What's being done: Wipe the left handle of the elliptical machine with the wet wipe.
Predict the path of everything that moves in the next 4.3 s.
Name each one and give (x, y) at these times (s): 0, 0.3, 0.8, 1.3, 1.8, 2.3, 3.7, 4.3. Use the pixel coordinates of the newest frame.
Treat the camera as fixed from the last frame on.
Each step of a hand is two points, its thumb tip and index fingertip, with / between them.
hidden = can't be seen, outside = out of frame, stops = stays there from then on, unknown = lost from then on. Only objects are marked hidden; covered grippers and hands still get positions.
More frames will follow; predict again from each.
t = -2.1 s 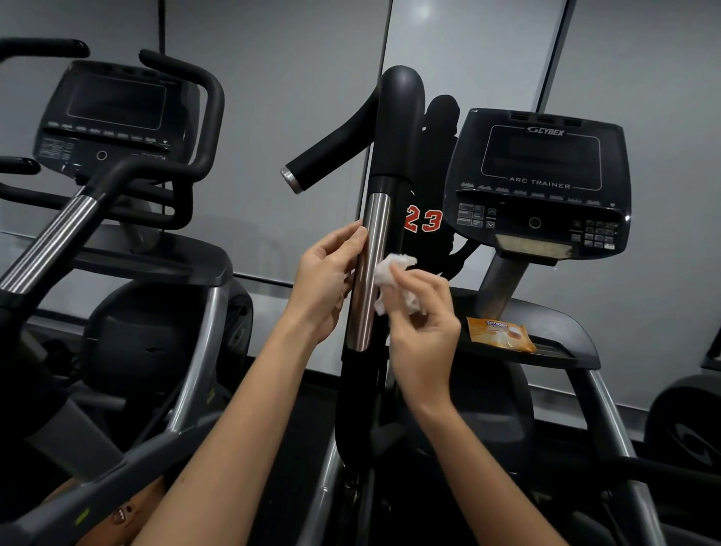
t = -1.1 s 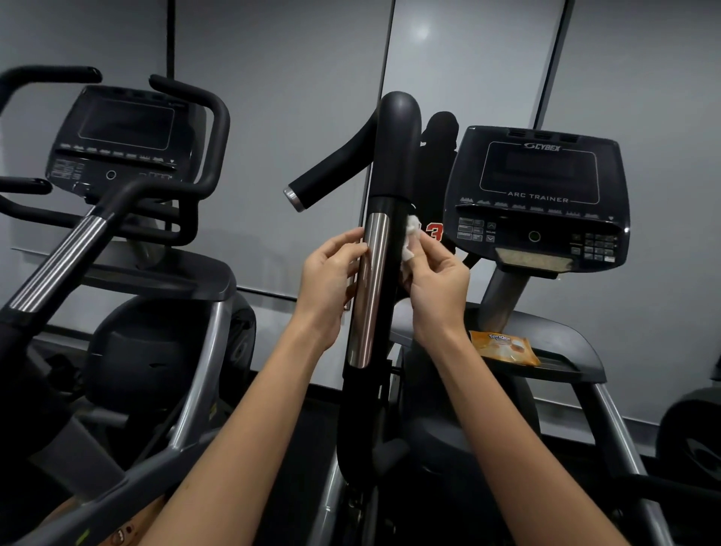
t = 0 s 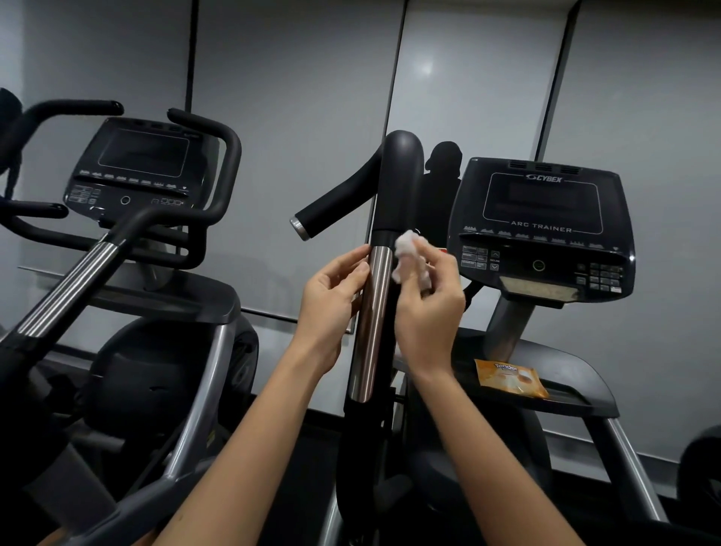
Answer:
white wet wipe: (410, 258) (410, 272) (402, 261) (372, 276) (376, 293) (386, 277) (368, 240) (364, 243)
left hand: (367, 263)/(377, 245) (367, 262)/(376, 245) (367, 264)/(375, 247) (380, 288)/(376, 259) (367, 299)/(380, 274) (373, 293)/(385, 276) (365, 239)/(371, 238) (365, 241)/(381, 248)
right hand: (405, 249)/(405, 237) (406, 262)/(392, 262) (408, 274)/(405, 237) (410, 294)/(423, 248) (399, 279)/(408, 245) stops

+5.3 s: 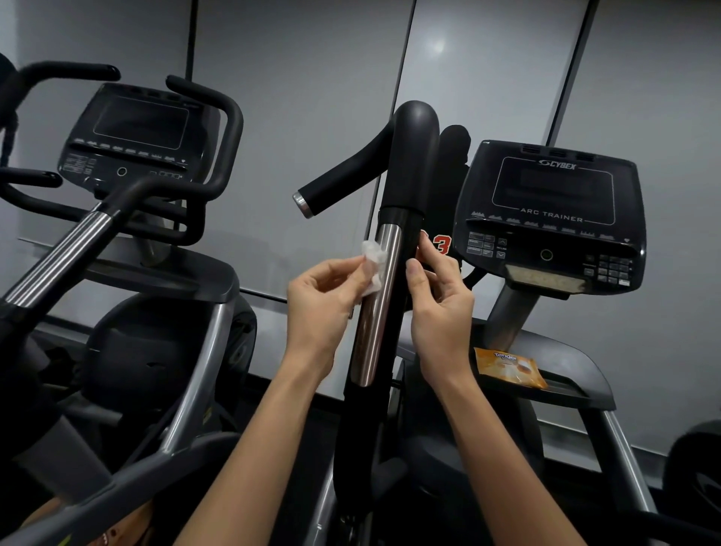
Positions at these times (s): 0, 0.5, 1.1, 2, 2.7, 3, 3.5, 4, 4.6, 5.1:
white wet wipe: (372, 265) (368, 265) (386, 226) (380, 218) (401, 243) (399, 236) (387, 244) (432, 219) (435, 216) (390, 198)
left hand: (372, 262)/(372, 260) (370, 256)/(374, 252) (393, 222)/(391, 217) (379, 215)/(375, 215) (369, 240)/(382, 206) (372, 229)/(363, 210) (378, 234)/(385, 212) (383, 228)/(385, 214) (383, 227)/(386, 213) (364, 215)/(372, 207)
right hand: (409, 261)/(423, 225) (409, 262)/(424, 225) (407, 261)/(423, 224) (408, 260)/(422, 224) (405, 254)/(412, 217) (401, 242)/(407, 241) (404, 256)/(403, 232) (422, 231)/(424, 222) (415, 233)/(409, 218) (409, 214)/(406, 200)

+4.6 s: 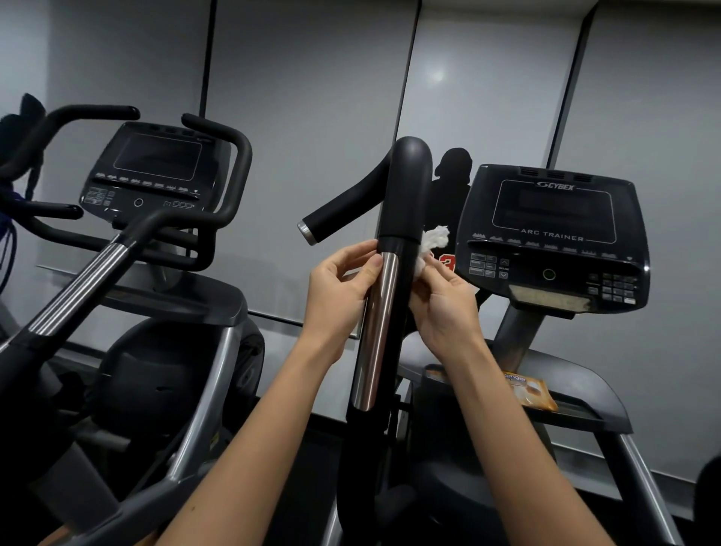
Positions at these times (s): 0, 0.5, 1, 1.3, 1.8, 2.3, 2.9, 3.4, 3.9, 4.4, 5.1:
white wet wipe: (431, 243) (387, 227) (422, 230) (435, 193) (412, 205) (412, 197) (431, 142) (411, 198) (420, 145) (411, 165) (432, 206)
left hand: (381, 255)/(384, 241) (363, 243)/(372, 235) (392, 195)/(391, 190) (394, 194)/(395, 185) stops
right hand: (413, 259)/(406, 245) (405, 242)/(402, 229) (422, 236)/(426, 228) (431, 187)/(431, 175) (420, 211)/(414, 202) (427, 205)/(418, 199) (429, 137)/(427, 140) (427, 199)/(419, 195) (429, 136)/(423, 133) (431, 162)/(419, 163) (424, 201)/(416, 200)

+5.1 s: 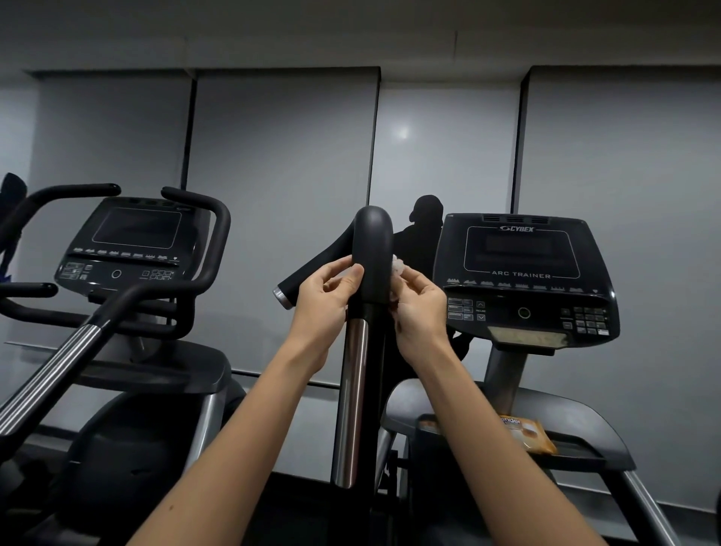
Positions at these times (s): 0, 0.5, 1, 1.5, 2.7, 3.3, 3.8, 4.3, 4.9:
white wet wipe: (397, 268) (365, 242) (379, 203) (389, 211) (366, 253) (354, 241) (359, 274) (359, 238) (355, 242)
left hand: (360, 265)/(362, 255) (359, 258)/(368, 256) (365, 240)/(363, 234) (363, 241)/(362, 235) (359, 256)/(351, 252) (350, 241)/(354, 236) (358, 275)/(358, 268) (353, 242)/(357, 240) (352, 239)/(352, 236)
right hand: (389, 265)/(382, 263) (380, 230)/(371, 231) (378, 203)/(377, 208) (387, 207)/(381, 211) (430, 263)/(427, 241) (379, 259)/(384, 233) stops

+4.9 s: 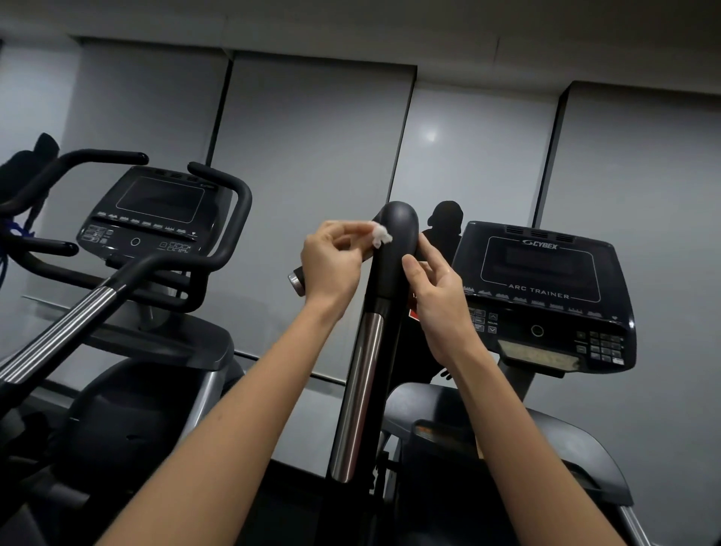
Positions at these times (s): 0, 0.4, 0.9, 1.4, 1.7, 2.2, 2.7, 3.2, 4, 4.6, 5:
white wet wipe: (380, 235) (370, 252) (391, 285) (405, 200) (406, 221) (400, 276) (392, 194) (381, 210) (384, 200) (378, 218) (370, 291)
left hand: (376, 232)/(378, 228) (371, 253)/(374, 257) (392, 282)/(396, 270) (407, 188)/(403, 184) (408, 217)/(406, 213) (390, 260)/(394, 266) (397, 190)/(391, 197) (384, 201)/(390, 205) (389, 193)/(382, 196) (384, 211)/(385, 216) (367, 299)/(373, 293)
right hand: (401, 255)/(409, 228) (402, 256)/(409, 227) (412, 261)/(408, 233) (412, 265)/(410, 234) (410, 264)/(407, 234) (413, 266)/(410, 234) (427, 240)/(406, 228) (415, 228)/(408, 226) stops

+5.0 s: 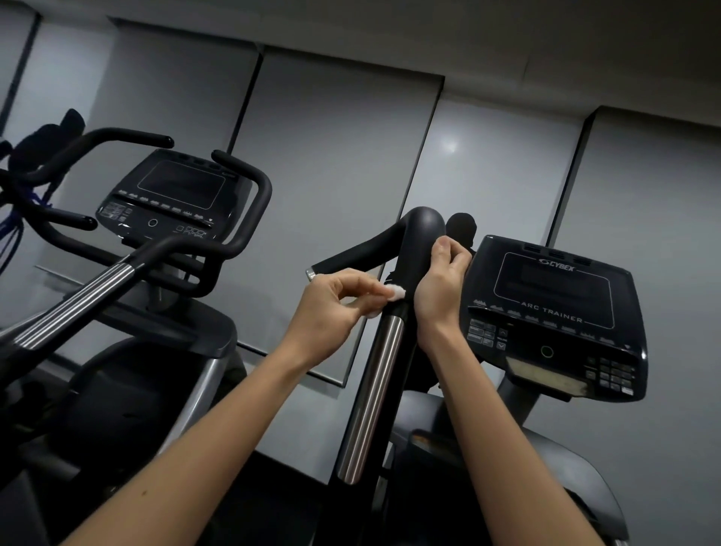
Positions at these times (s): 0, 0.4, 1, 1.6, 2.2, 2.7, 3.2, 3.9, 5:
white wet wipe: (392, 294) (391, 275) (405, 282) (396, 273) (417, 241) (409, 236) (413, 204) (419, 233) (406, 227)
left hand: (388, 301)/(395, 295) (396, 272)/(392, 271) (410, 281)/(407, 276) (399, 270)/(396, 273) (418, 231)/(417, 232) (411, 239)/(412, 238) (418, 198)/(412, 202) (410, 233)/(415, 232) (406, 228)/(412, 228)
right hand: (445, 237)/(437, 235) (445, 239)/(437, 237) (444, 239)/(437, 237) (444, 238)/(438, 237) (442, 238)/(437, 235) (441, 236)/(435, 235) (445, 216)/(438, 219) stops

